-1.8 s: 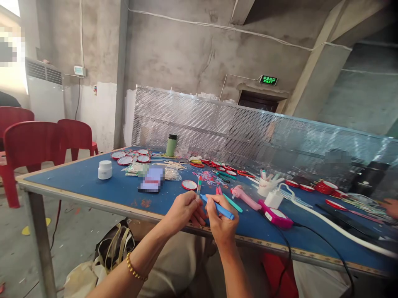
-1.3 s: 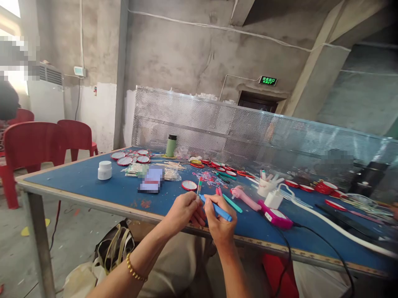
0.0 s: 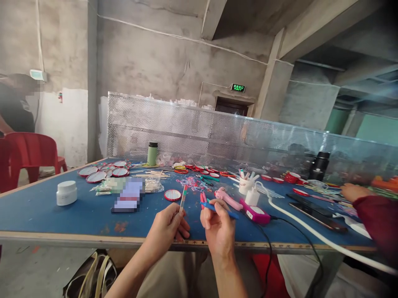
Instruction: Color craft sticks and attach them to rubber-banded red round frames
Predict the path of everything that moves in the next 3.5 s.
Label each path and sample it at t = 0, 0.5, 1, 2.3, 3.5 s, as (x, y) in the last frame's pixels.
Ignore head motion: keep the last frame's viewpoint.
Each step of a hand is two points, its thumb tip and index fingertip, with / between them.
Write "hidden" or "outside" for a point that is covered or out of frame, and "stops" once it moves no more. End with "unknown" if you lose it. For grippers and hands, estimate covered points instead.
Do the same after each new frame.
craft stick with colored stripes: (182, 203) (179, 200) (175, 198) (182, 193) (183, 203)
blue marker: (220, 210) (217, 204) (204, 201) (195, 195) (195, 195)
left hand: (188, 209)/(185, 218) (185, 206)/(184, 217) (181, 203)/(177, 210) (187, 199)/(182, 206) (189, 209)/(182, 215)
right hand: (216, 202)/(212, 205) (213, 198)/(206, 198) (201, 199)/(193, 195) (184, 198)/(185, 211) (192, 205)/(191, 214)

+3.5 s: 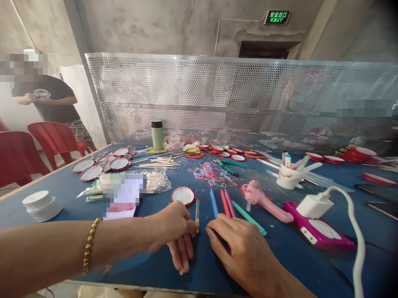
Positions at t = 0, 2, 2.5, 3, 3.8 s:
left hand: (205, 225)/(195, 238) (202, 238)/(209, 209) (193, 233)/(208, 210) (195, 232)/(206, 209) (188, 252)/(205, 243)

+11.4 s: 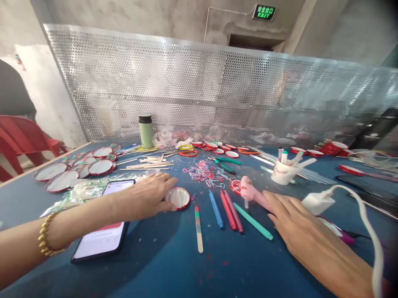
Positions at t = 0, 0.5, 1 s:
pink marker: (234, 212) (234, 212) (225, 210)
mint green marker: (253, 221) (245, 216) (231, 219)
rubber-banded red round frame: (178, 198) (177, 199) (179, 211)
left hand: (171, 202)/(173, 192) (173, 205)/(183, 191) (171, 219)/(184, 188)
right hand: (272, 213)/(255, 197) (274, 241)/(250, 234) (241, 221)/(226, 215)

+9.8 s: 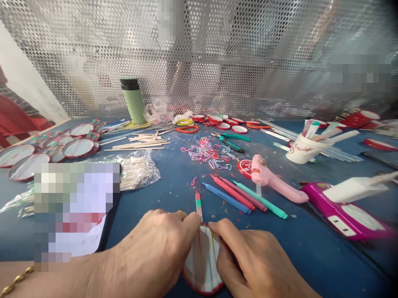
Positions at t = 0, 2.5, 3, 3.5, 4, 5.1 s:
rubber-banded red round frame: (203, 259) (202, 248) stops
green-handled pliers: (231, 140) (231, 140) (231, 140) (231, 140) hidden (224, 112)
plain wooden stick: hidden hidden (149, 139) (160, 126) (163, 125) (150, 126)
left hand: (181, 238)/(189, 247) (131, 142)/(137, 148) (130, 148)/(136, 151) (143, 130)/(148, 132) (151, 129)/(143, 141) (144, 131)/(139, 136)

